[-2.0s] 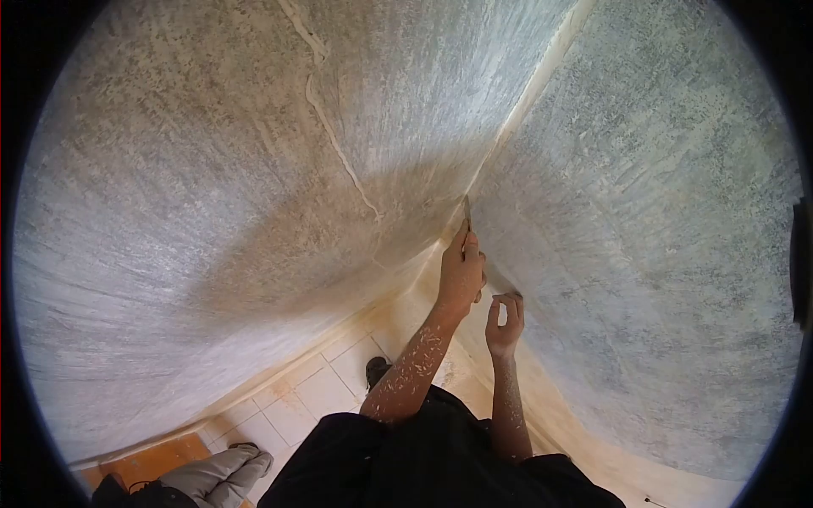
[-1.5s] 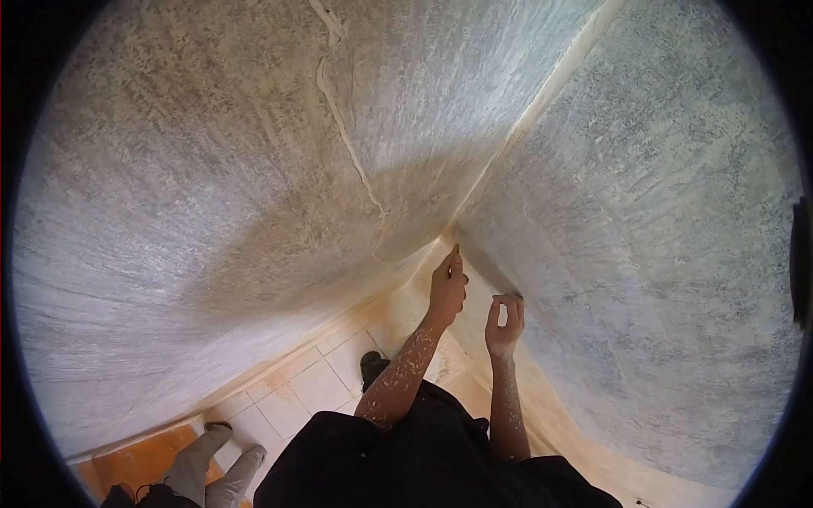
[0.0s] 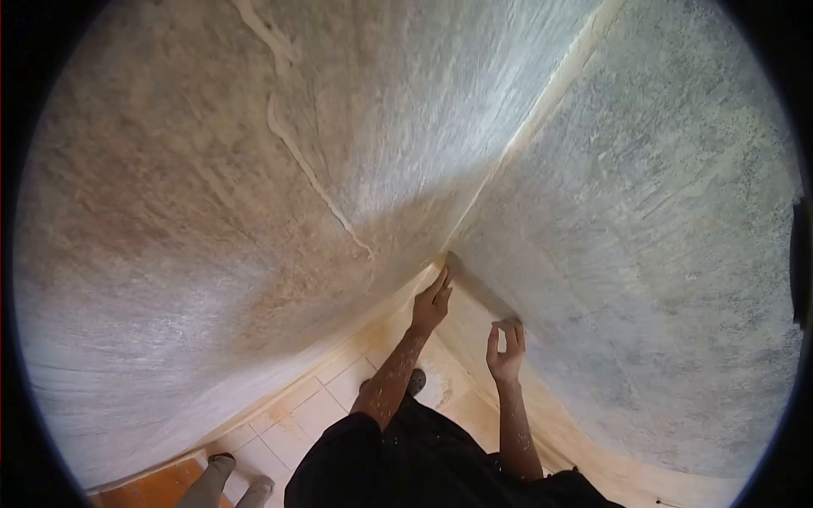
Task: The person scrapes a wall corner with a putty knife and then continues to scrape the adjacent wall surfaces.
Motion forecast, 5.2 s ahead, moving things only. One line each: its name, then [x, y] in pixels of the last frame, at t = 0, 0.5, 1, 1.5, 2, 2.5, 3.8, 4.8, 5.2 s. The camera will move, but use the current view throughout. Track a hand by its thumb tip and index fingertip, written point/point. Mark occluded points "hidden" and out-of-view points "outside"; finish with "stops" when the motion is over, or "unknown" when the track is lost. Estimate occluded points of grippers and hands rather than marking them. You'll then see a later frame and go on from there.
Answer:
putty knife with green handle: [448, 271] [475, 238] [496, 205] [480, 226] [485, 219] [482, 226] [504, 198] [500, 196] [493, 213]
left hand: [449, 289]/[443, 266] [474, 272]/[467, 236] [488, 245]/[490, 214] [472, 253]/[477, 224] [473, 257]/[473, 219] [479, 248]/[481, 216] [507, 230]/[501, 190] [500, 234]/[495, 196] [490, 242]/[488, 203]
right hand: [496, 330]/[496, 325] [497, 327]/[500, 322] [529, 308]/[532, 303] [536, 301]/[540, 297] [535, 298]/[539, 295] [536, 299]/[539, 296] [530, 303]/[538, 301] stops

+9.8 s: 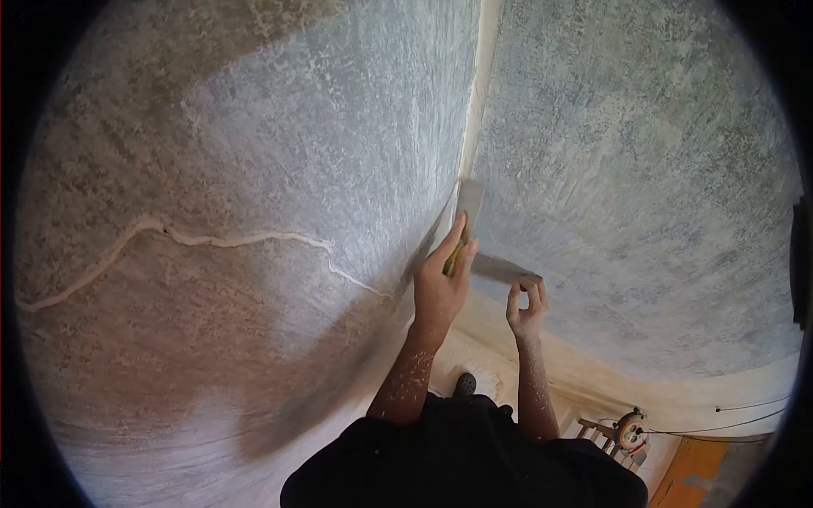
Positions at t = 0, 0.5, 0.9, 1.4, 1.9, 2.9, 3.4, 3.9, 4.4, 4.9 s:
putty knife with green handle: [465, 226] [463, 233] [470, 270] [461, 230] [455, 221] [465, 224] stops
left hand: [470, 248]/[457, 218] [471, 244]/[457, 215] [469, 293]/[459, 261] [459, 249]/[455, 230] [453, 242]/[445, 222] [467, 244]/[453, 223] stops
right hand: [516, 284]/[517, 281] [519, 282]/[519, 279] [519, 286]/[519, 283] [520, 287]/[522, 284] [524, 291]/[525, 287] [563, 285]/[582, 269] [567, 284]/[585, 269] [566, 284]/[582, 269] stops

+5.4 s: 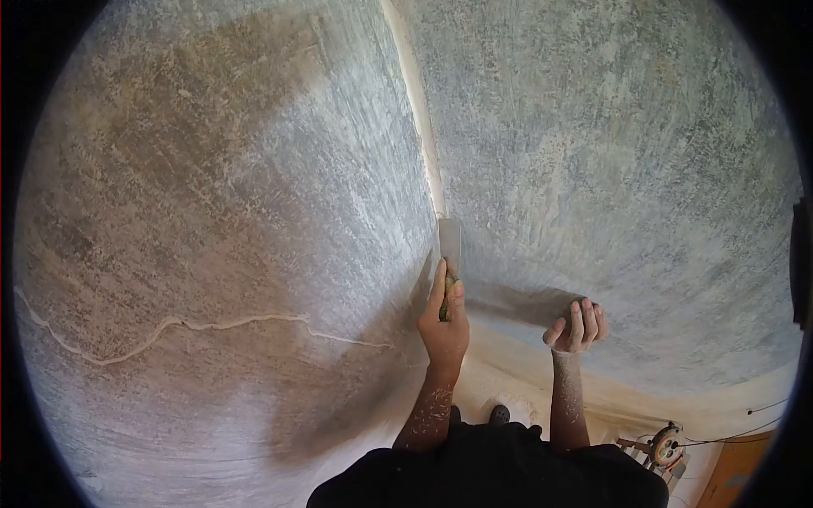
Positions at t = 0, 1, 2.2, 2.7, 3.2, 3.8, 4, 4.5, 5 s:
putty knife with green handle: [451, 268] [451, 278] [446, 269] [450, 273] [450, 292] [451, 280] [444, 279] [448, 277] [457, 259]
left hand: [458, 287]/[440, 263] [455, 294]/[439, 272] [447, 292]/[439, 270] [449, 292]/[441, 271] [432, 319]/[425, 283] [419, 370]/[421, 337] [420, 369]/[422, 336] [422, 374]/[428, 346] [421, 373]/[427, 346]
right hand: [560, 320]/[572, 302] [564, 318]/[577, 301] [561, 318]/[575, 302] [565, 321]/[576, 307] [451, 308]/[431, 312] [454, 293]/[441, 317] [447, 293]/[430, 315] [458, 285]/[436, 311] [473, 267]/[449, 299]

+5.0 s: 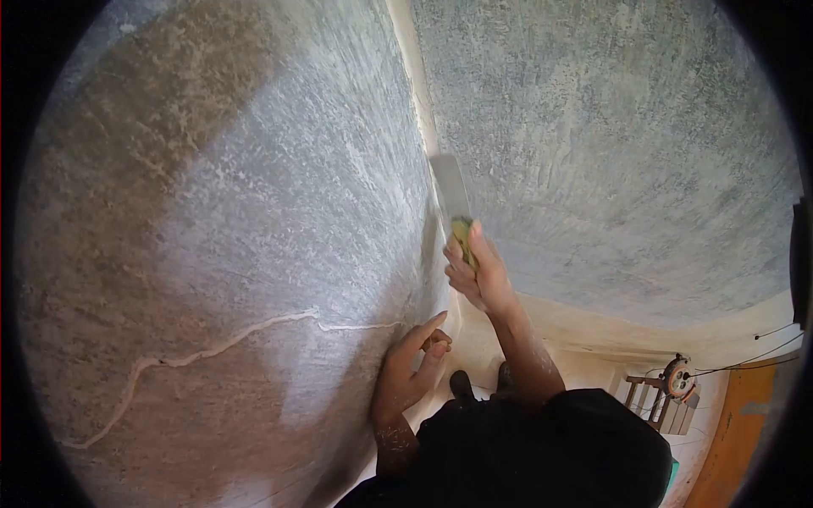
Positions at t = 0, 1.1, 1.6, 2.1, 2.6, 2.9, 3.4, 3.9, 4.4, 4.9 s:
putty knife with green handle: [460, 215] [463, 232] [460, 232] [459, 224] stops
left hand: [442, 346]/[442, 316] [441, 349]/[442, 320] [441, 350]/[442, 323] [445, 352]/[449, 333] stops
right hand: [479, 221]/[458, 259] [481, 241]/[457, 272] [477, 239]/[455, 269] [477, 229]/[455, 260] [469, 231]/[450, 264] [479, 231]/[460, 263] [484, 226]/[468, 268] [474, 225]/[462, 269] [472, 232]/[469, 277] [477, 228]/[464, 267]

